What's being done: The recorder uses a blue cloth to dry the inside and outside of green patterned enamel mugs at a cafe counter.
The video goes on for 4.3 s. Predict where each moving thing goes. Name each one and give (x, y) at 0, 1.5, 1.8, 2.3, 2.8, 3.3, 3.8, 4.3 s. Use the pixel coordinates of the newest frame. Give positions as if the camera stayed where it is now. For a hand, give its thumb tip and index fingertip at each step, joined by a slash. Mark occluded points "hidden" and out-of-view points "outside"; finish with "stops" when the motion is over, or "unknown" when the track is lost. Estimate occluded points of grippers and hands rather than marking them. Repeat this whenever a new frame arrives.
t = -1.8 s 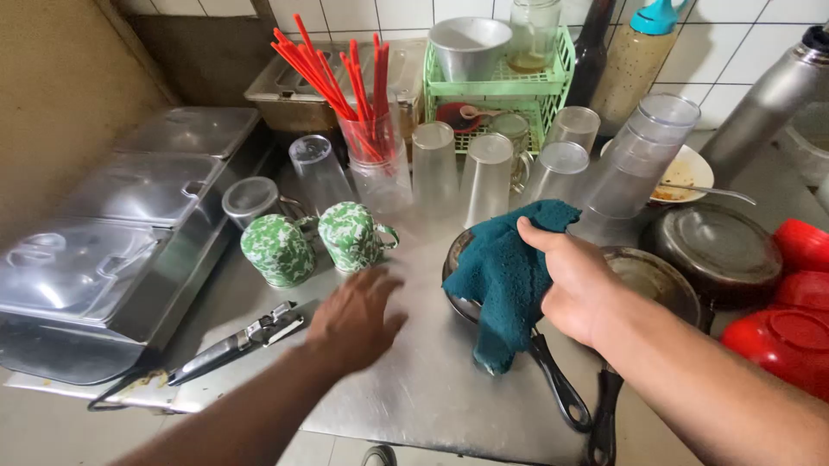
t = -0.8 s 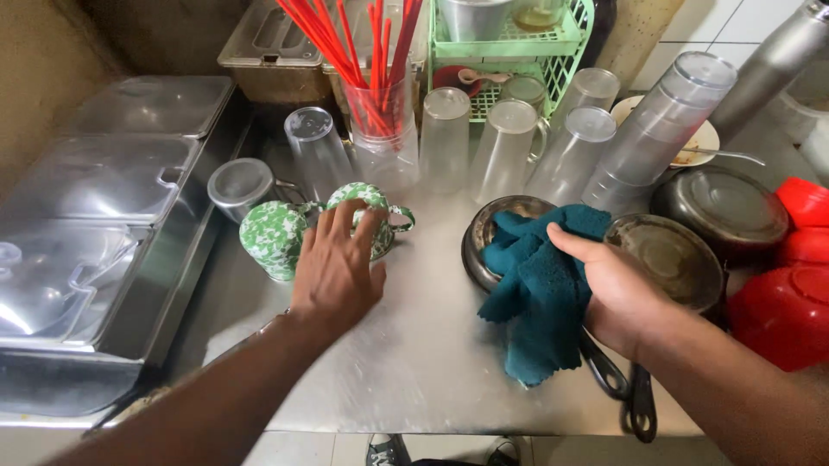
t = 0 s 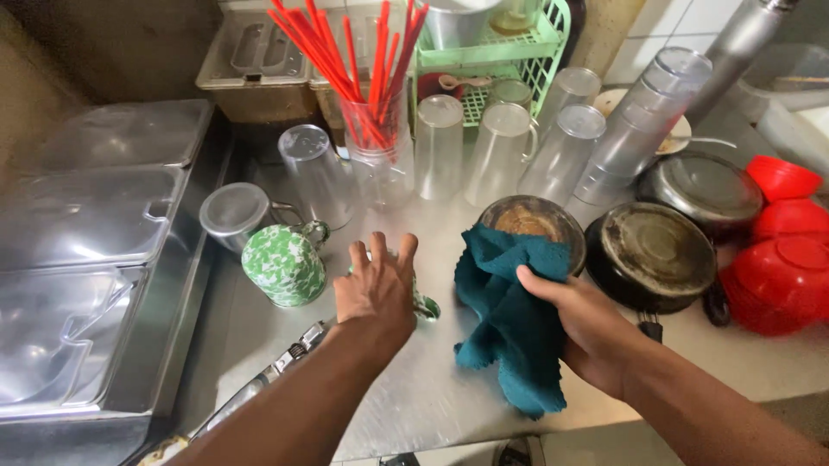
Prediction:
green and white enamel mug: (392, 290) (495, 290) (466, 293) (460, 308) (436, 327) (458, 283) (456, 299) (485, 280)
teal blue cloth: (512, 315) (531, 369) (529, 324) (523, 306) (485, 385) (492, 374) (562, 275) (552, 332)
left hand: (398, 308)/(403, 247) (497, 253)/(474, 256) (459, 253)/(466, 274) (447, 270)/(456, 286) (433, 284)/(438, 308) (435, 271)/(446, 261) (468, 239)/(475, 281) (500, 228)/(505, 256)
right hand: (522, 271)/(504, 283) (487, 296)/(485, 307) (499, 301)/(495, 296) (503, 306)/(512, 277) (439, 337)/(425, 332) (468, 302)/(457, 295) (493, 321)/(478, 310) (504, 269)/(495, 278)

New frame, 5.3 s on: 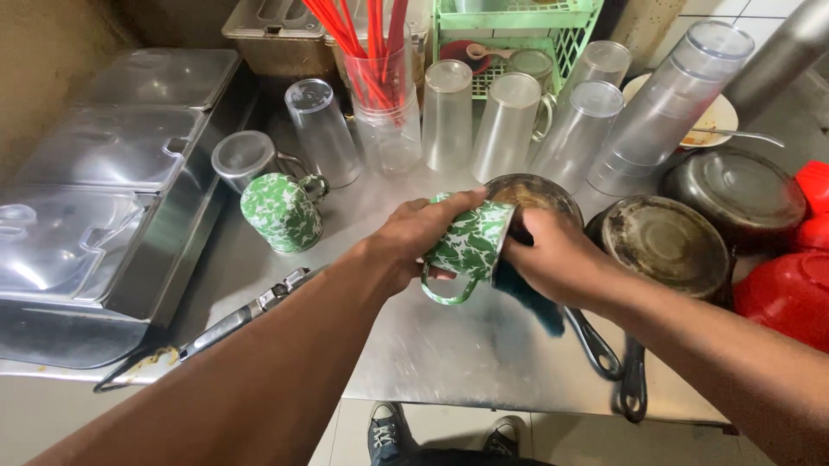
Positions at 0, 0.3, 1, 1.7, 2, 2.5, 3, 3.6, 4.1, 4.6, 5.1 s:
green and white enamel mug: (468, 238) (453, 214) (416, 215) (442, 226) (459, 223) (472, 221) (473, 228) (441, 240) (438, 239) (450, 236) (476, 241)
teal blue cloth: (528, 290) (495, 274) (442, 275) (474, 291) (494, 286) (533, 286) (514, 300) (496, 304) (487, 306) (505, 304) (553, 293)
left hand: (480, 192)/(472, 226) (459, 170)/(435, 190) (418, 180)/(400, 178) (445, 212)/(459, 191) (464, 208)/(461, 178) (493, 178)/(473, 221) (492, 212)/(476, 192) (457, 205)/(459, 223) (449, 191)/(434, 221) (474, 187)/(453, 237) (489, 186)/(484, 233)
right hand: (493, 238)/(494, 238) (466, 221)/(468, 232) (425, 206)/(418, 236) (459, 220)/(452, 244) (483, 224)/(473, 239) (485, 209)/(478, 219) (499, 216)/(486, 217) (467, 220)/(458, 242) (460, 225)/(447, 238) (471, 216)/(461, 236) (494, 223)/(482, 223)

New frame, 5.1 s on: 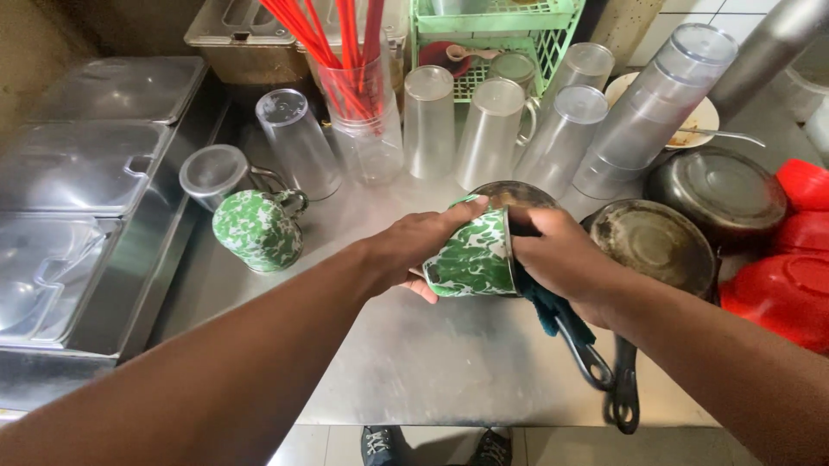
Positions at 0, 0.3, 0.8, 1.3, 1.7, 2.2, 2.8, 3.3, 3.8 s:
green and white enamel mug: (471, 254) (488, 256) (463, 250) (411, 263) (414, 263) (447, 253) (515, 238) (548, 238) (530, 231)
teal blue cloth: (551, 307) (560, 305) (533, 298) (489, 310) (473, 331) (501, 338) (561, 325) (596, 322) (590, 312)
left hand: (484, 199)/(478, 244) (500, 208)/(472, 238) (469, 195)/(450, 238) (417, 206)/(432, 252) (415, 210)/(413, 241) (430, 171)/(429, 225) (439, 61)/(417, 100) (407, 95)/(392, 116) (474, 55)/(433, 97)
right hand: (489, 236)/(477, 236) (506, 244)/(499, 249) (477, 235)/(467, 228) (419, 253)/(434, 267) (427, 254)/(429, 268) (470, 246)/(459, 246) (553, 231)/(536, 240) (588, 233)/(570, 229) (576, 223)/(556, 219)

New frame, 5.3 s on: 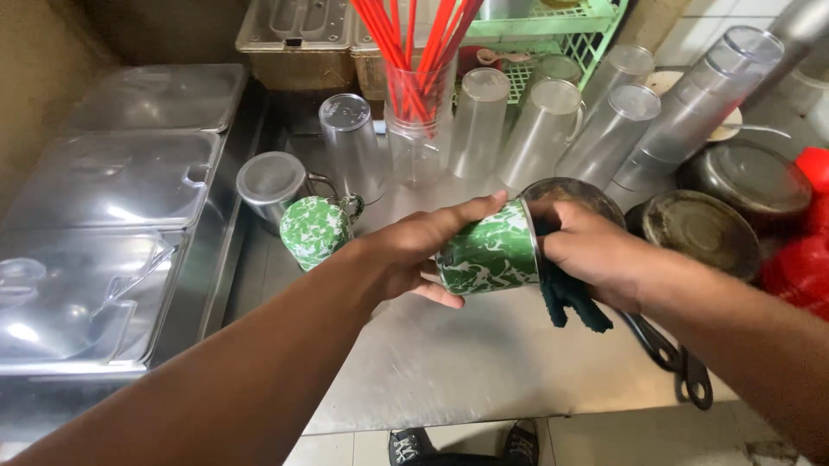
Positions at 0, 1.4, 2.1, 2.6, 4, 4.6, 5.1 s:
green and white enamel mug: (490, 250) (529, 241) (570, 225) (571, 238) (501, 223) (468, 237) (468, 238)
teal blue cloth: (567, 293) (602, 293) (645, 258) (649, 269) (591, 253) (560, 262) (562, 279)
left hand: (500, 198)/(494, 241) (544, 208)/(526, 229) (575, 176)/(562, 214) (575, 185)/(561, 232) (500, 164)/(504, 218) (461, 187)/(476, 231) (469, 181)/(477, 234)
right hand: (512, 240)/(509, 225) (549, 235)/(534, 221) (591, 205)/(552, 192) (586, 223)/(552, 214) (527, 217)/(501, 201) (518, 221)/(492, 201) (494, 241)/(474, 220)

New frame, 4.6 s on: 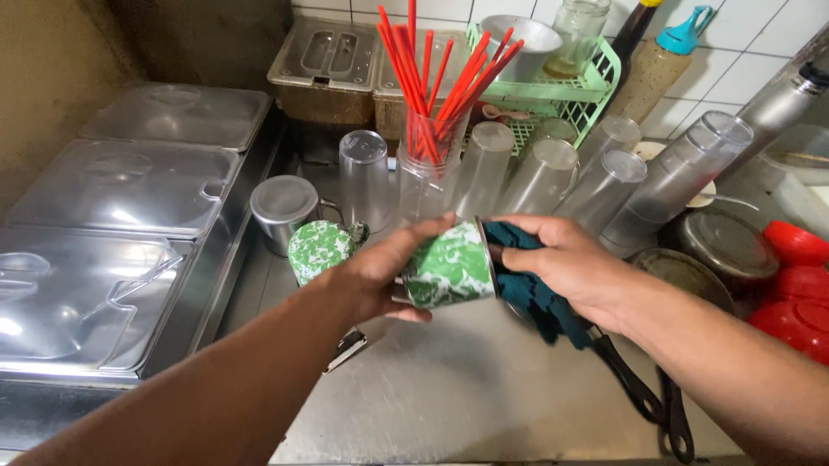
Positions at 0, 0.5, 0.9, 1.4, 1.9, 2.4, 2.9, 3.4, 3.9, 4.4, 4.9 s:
green and white enamel mug: (451, 264) (451, 264) (460, 269) (508, 262) (535, 261) (541, 259) (545, 261) (525, 273) (479, 276) (453, 283) (455, 289)
teal blue cloth: (534, 294) (534, 309) (539, 313) (585, 309) (594, 303) (591, 296) (608, 296) (598, 308) (552, 315) (531, 322) (534, 333)
left hand: (449, 217)/(458, 260) (457, 211)/(460, 262) (472, 220)/(471, 270) (520, 218)/(511, 250) (546, 217)/(540, 255) (551, 214)/(544, 252) (562, 215)/(553, 254) (528, 232)/(529, 266) (484, 228)/(494, 261) (463, 236)/(472, 274) (463, 242)/(475, 282)
right hand: (497, 253)/(475, 233) (475, 268)/(458, 249) (504, 293)/(475, 263) (540, 270)/(523, 256) (556, 255)/(536, 254) (551, 258)/(538, 256) (570, 260)/(542, 248) (545, 256)/(525, 257) (511, 272)/(493, 265) (494, 290)/(474, 271) (494, 300)/(480, 282)

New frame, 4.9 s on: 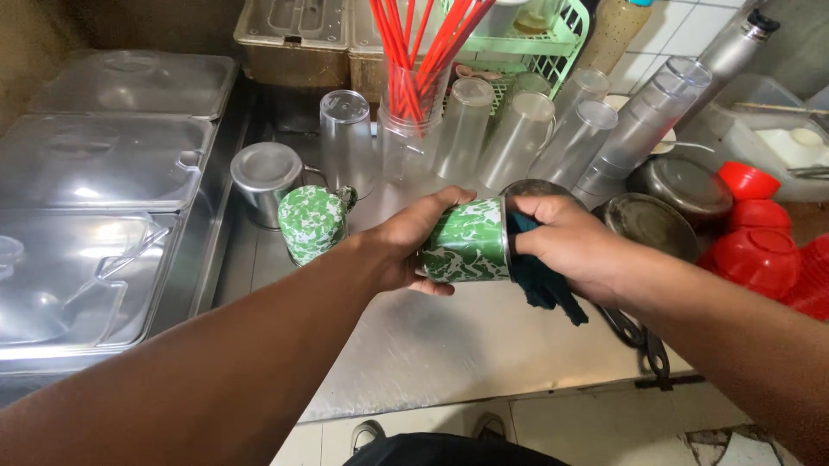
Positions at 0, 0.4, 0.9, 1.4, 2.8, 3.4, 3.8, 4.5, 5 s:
green and white enamel mug: (465, 241) (463, 239) (487, 223) (513, 230) (494, 223) (463, 210) (454, 215) (440, 185) (527, 201)
teal blue cloth: (541, 277) (542, 283) (552, 272) (585, 272) (557, 251) (536, 254) (527, 256) (542, 205) (586, 179)
left hand: (473, 194)/(482, 234) (471, 189)/(481, 227) (494, 177)/(503, 206) (520, 185)/(526, 219) (495, 171)/(499, 194) (462, 155)/(474, 194) (447, 161)/(456, 197) (415, 148)/(433, 171) (520, 174)/(501, 179)
right hand: (503, 249)/(487, 234) (498, 235)/(481, 227) (512, 216)/(495, 217) (540, 220)/(518, 217) (526, 218)/(507, 205) (495, 207)/(473, 200) (479, 210)/(466, 212) (553, 163)/(519, 185) (551, 181)/(558, 150)

